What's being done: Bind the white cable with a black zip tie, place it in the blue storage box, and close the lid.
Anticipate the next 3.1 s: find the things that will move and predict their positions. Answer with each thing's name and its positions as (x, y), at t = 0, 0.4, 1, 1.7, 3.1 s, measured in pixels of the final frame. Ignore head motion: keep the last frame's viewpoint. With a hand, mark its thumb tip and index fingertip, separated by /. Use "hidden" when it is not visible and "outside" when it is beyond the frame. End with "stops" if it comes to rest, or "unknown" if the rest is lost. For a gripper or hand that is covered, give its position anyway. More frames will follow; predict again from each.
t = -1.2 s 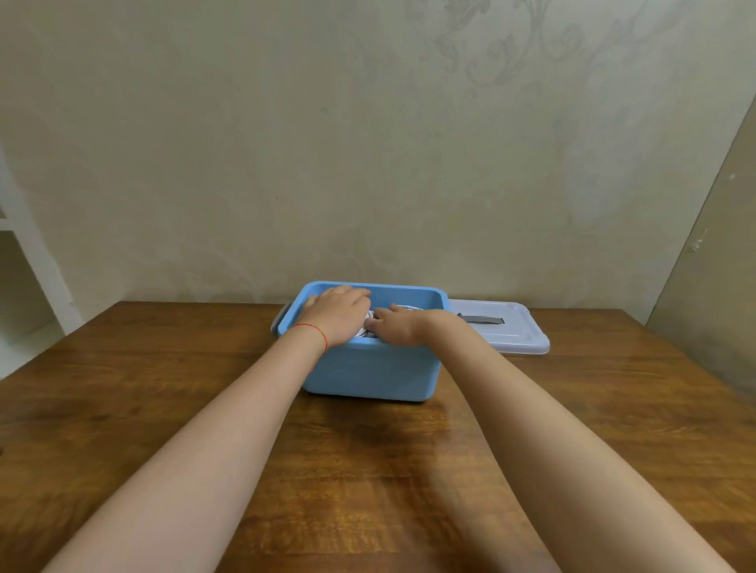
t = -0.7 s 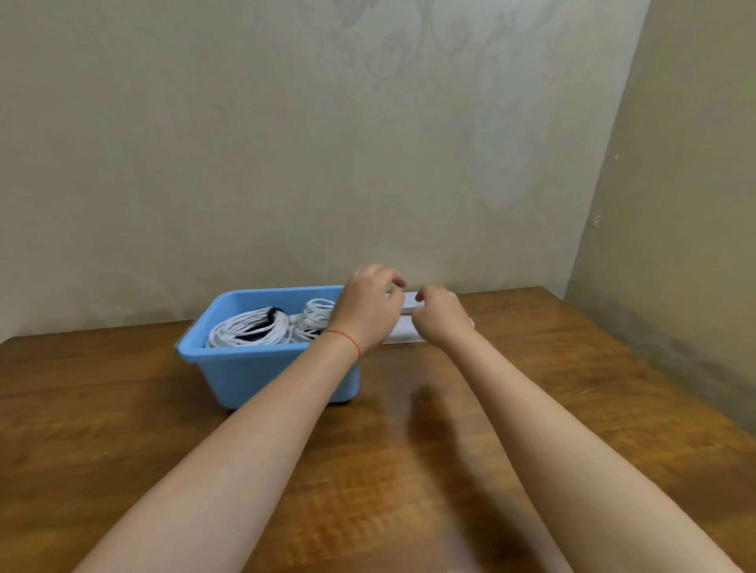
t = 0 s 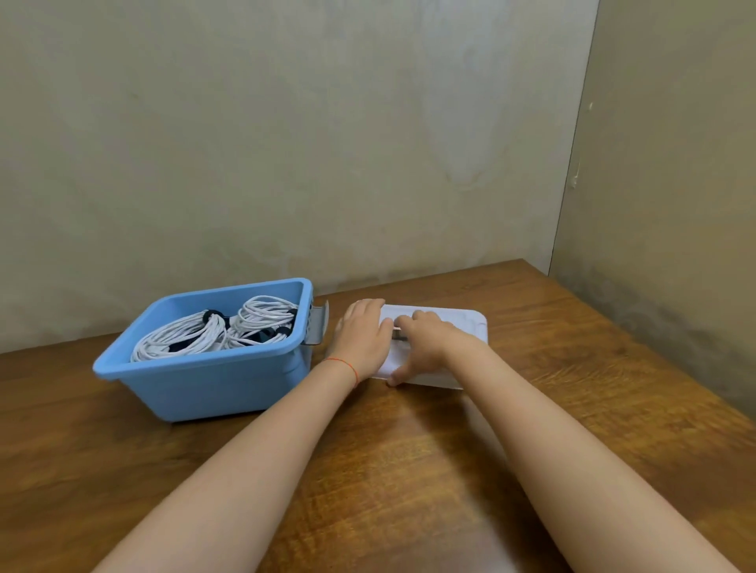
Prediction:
white box lid with gray handle: (423, 343) (404, 255) (200, 325) (237, 318) (229, 310)
left hand: (386, 317)/(380, 296) (325, 277)/(294, 220) (107, 337)/(101, 328) (165, 340)/(157, 337) (250, 334)/(227, 302)
right hand: (387, 382)/(397, 330) (353, 277)/(396, 241) (161, 360)/(186, 319) (183, 325)/(214, 305) (301, 293)/(315, 301)

